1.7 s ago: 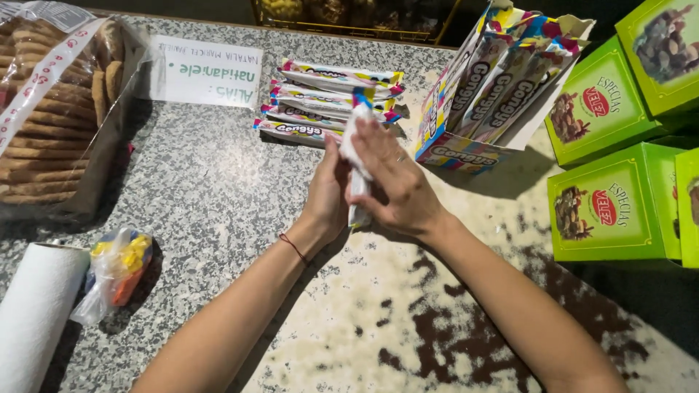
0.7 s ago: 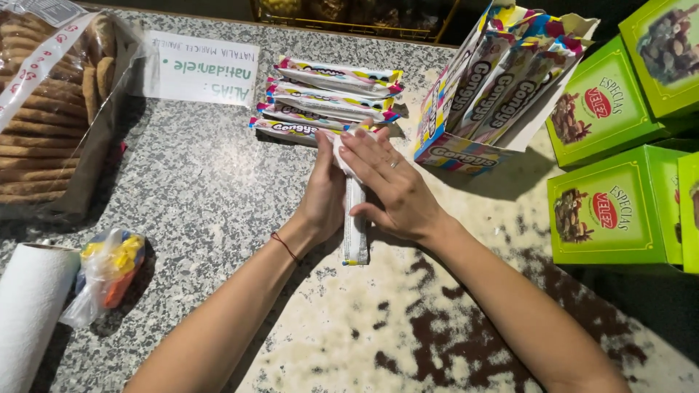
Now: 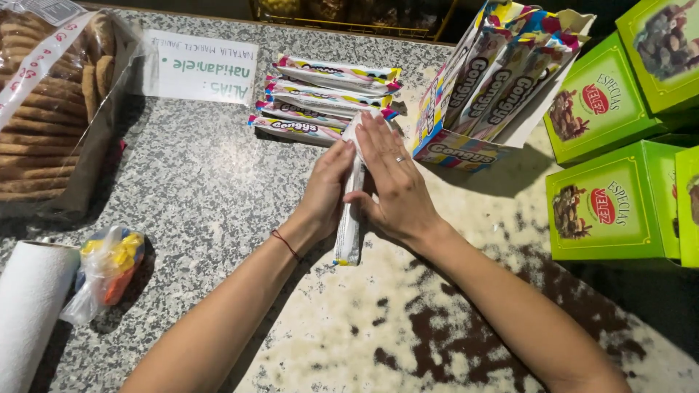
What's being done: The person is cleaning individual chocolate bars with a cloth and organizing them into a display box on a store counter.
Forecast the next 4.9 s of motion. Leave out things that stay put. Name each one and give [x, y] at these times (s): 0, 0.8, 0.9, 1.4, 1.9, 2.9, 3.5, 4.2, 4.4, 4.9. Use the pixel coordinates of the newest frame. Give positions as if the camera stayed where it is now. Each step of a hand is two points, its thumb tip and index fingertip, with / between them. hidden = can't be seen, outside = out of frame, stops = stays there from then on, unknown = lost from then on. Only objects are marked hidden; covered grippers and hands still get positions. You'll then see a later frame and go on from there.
Gongys candy bar: [354, 196] [345, 130] [337, 128] [303, 132] [320, 133] [338, 133] [381, 111] [379, 116] [381, 124] [377, 126]
folded white paper towel: [358, 131] [354, 177] [357, 176] [363, 171] [328, 182] [339, 183] [344, 158] [353, 148] [371, 133] [357, 143]
left hand: [349, 141]/[360, 122] [338, 132]/[350, 107] [327, 125]/[337, 106] [286, 115]/[305, 95] [309, 122]/[336, 120] [327, 127]/[340, 106] [316, 119]/[370, 120] [333, 125]/[370, 119] [332, 121]/[373, 117] [314, 119]/[374, 116]
right hand: [339, 206]/[353, 131] [357, 178]/[357, 146] [348, 187]/[353, 152] [370, 167]/[363, 147] [334, 214]/[318, 187] [341, 212]/[315, 190] [333, 202]/[334, 152] [367, 173]/[346, 147] [386, 161]/[363, 131] [375, 169]/[350, 142]

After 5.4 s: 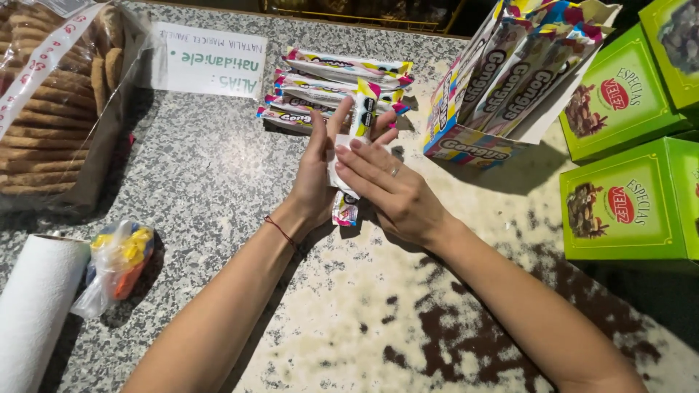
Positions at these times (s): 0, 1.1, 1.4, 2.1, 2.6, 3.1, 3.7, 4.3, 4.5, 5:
Gongys candy bar: [355, 153] [365, 180] [364, 180] [345, 185] [337, 172] [342, 150] [432, 126] [458, 120] [456, 118] [546, 67]
folded white paper towel: [343, 164] [374, 125] [375, 123] [383, 134] [384, 141] stops
left hand: [306, 113]/[359, 105] [338, 111]/[383, 112] [374, 126]/[376, 108] [351, 125]/[350, 98] [336, 112]/[337, 86] [317, 103]/[340, 84] [367, 142]/[386, 127] [388, 163]/[402, 139] [388, 164]/[399, 131] [385, 160]/[399, 126]
right hand: [364, 188]/[334, 167] [395, 155]/[371, 119] [402, 153]/[375, 117] [401, 159]/[387, 122] [332, 230]/[364, 209] [343, 215]/[369, 194] [475, 131]/[473, 114] [512, 87]/[558, 70] [481, 112]/[494, 87] [559, 49]/[614, 28]

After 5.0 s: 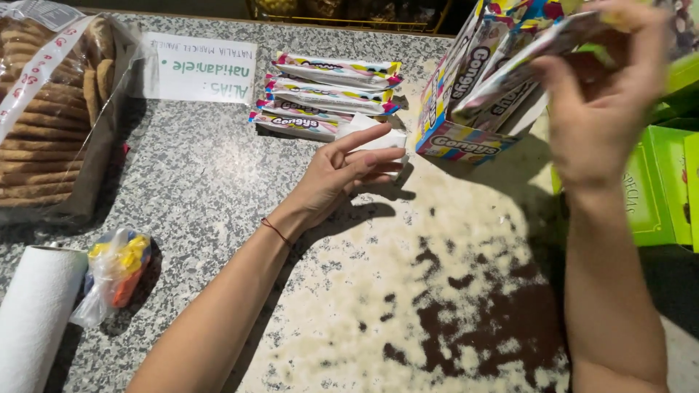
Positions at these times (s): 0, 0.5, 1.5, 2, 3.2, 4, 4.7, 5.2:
Gongys candy bar: [526, 63] [473, 90] [465, 84] stops
folded white paper towel: [374, 138] [374, 138] [361, 152] [388, 137] [359, 143] [375, 155] [384, 138] [398, 137]
Gongys candy bar: [308, 124] [308, 124] [308, 124] [308, 124] [308, 124] [308, 124] [308, 123] [319, 146]
left hand: [375, 161]/[389, 127] [374, 157]/[391, 129] [333, 124]/[334, 108] [352, 132]/[352, 123] [371, 157]/[350, 121] [377, 153]/[372, 128] [349, 134]/[345, 113] [357, 143]/[349, 130]
right hand: [539, 45]/[589, 24] [503, 73]/[499, 52] [361, 169]/[369, 129] [399, 146]/[413, 123] [376, 154]/[395, 118] [380, 151]/[389, 144] [393, 147]/[399, 118] [400, 139]/[380, 136]

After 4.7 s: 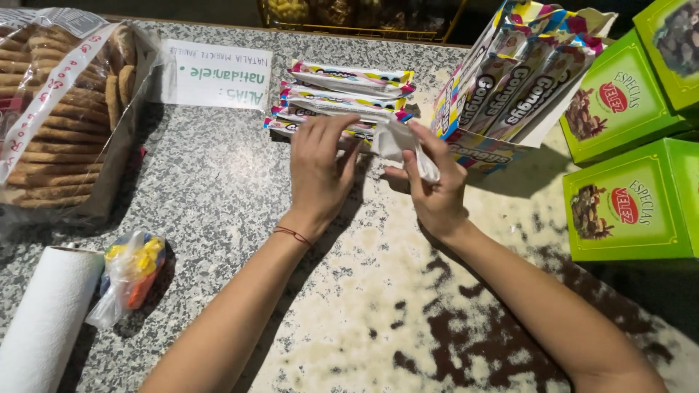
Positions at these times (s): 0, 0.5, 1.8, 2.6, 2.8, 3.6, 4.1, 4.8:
folded white paper towel: [402, 147] [416, 146] [371, 164] [365, 197] [375, 194] [370, 160] [374, 160] [378, 159]
Gongys candy bar: [328, 131] [336, 154] [334, 130] [336, 129] [343, 131] [380, 134] [382, 151] [382, 188]
left hand: [361, 141]/[357, 120] [367, 150]/[360, 137] [334, 128]/[354, 112] [334, 131]/[350, 114] [340, 131]/[358, 112] [347, 121]/[388, 117] [338, 128]/[386, 120] [345, 132]/[388, 131]
right hand: [405, 154]/[412, 126] [413, 147]/[393, 144] [370, 180]/[349, 166] [374, 194]/[342, 198] [374, 196]/[352, 190] [353, 200]/[361, 135] [354, 205]/[365, 133] [356, 204]/[368, 136]

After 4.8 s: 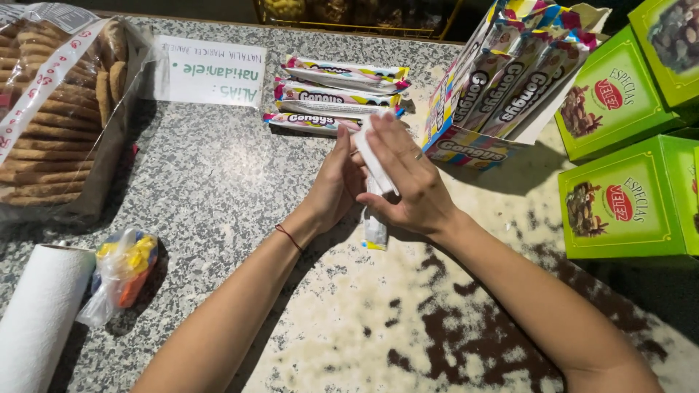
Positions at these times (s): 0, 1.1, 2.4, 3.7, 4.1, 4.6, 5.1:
folded white paper towel: [374, 156] [384, 154] [415, 168] [356, 180] [365, 146] [368, 146] [375, 148]
Gongys candy bar: [376, 183] [377, 184] [352, 140] [349, 131] [368, 147] [370, 160] [380, 176]
left hand: [341, 129]/[385, 128] [364, 139]/[369, 119] [363, 138]/[384, 121] [351, 131]/[370, 116] [333, 125]/[376, 131] [334, 131]/[383, 133] [372, 147]/[383, 134]
right hand: [352, 201]/[364, 133] [357, 187]/[372, 126] [372, 163]/[380, 146] [368, 198]/[349, 187] [378, 172]/[357, 149] [383, 168]/[363, 147] [395, 173]/[371, 149]

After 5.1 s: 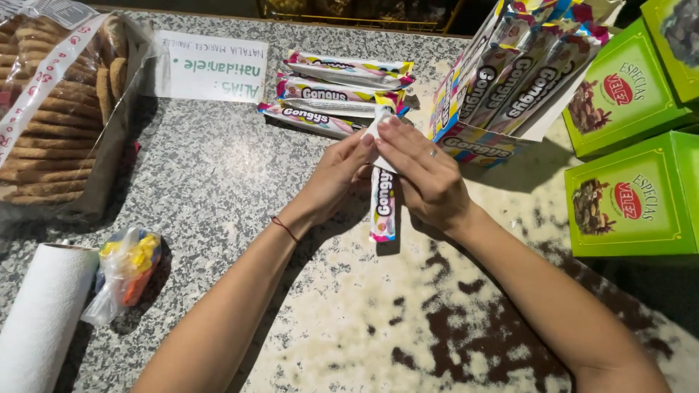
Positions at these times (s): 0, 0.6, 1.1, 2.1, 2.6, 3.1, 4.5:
folded white paper towel: [378, 142] [375, 143] [393, 135] [419, 190] [641, 125] [615, 111] [499, 115]
Gongys candy bar: [383, 170] [388, 195] [387, 197] [357, 131] [588, 37] [550, 90] hidden
left hand: [374, 141]/[386, 128] [398, 183]/[394, 117] [393, 197]/[398, 131] [349, 132]/[330, 120] [366, 158]/[378, 100] [365, 150]/[377, 103] [340, 147]/[350, 122]
right hand: [399, 168]/[374, 143] [393, 168]/[370, 142] [413, 160]/[389, 125] [389, 150]/[394, 147] [633, 70]/[640, 86] [587, 79]/[587, 60] [476, 137]/[505, 56]

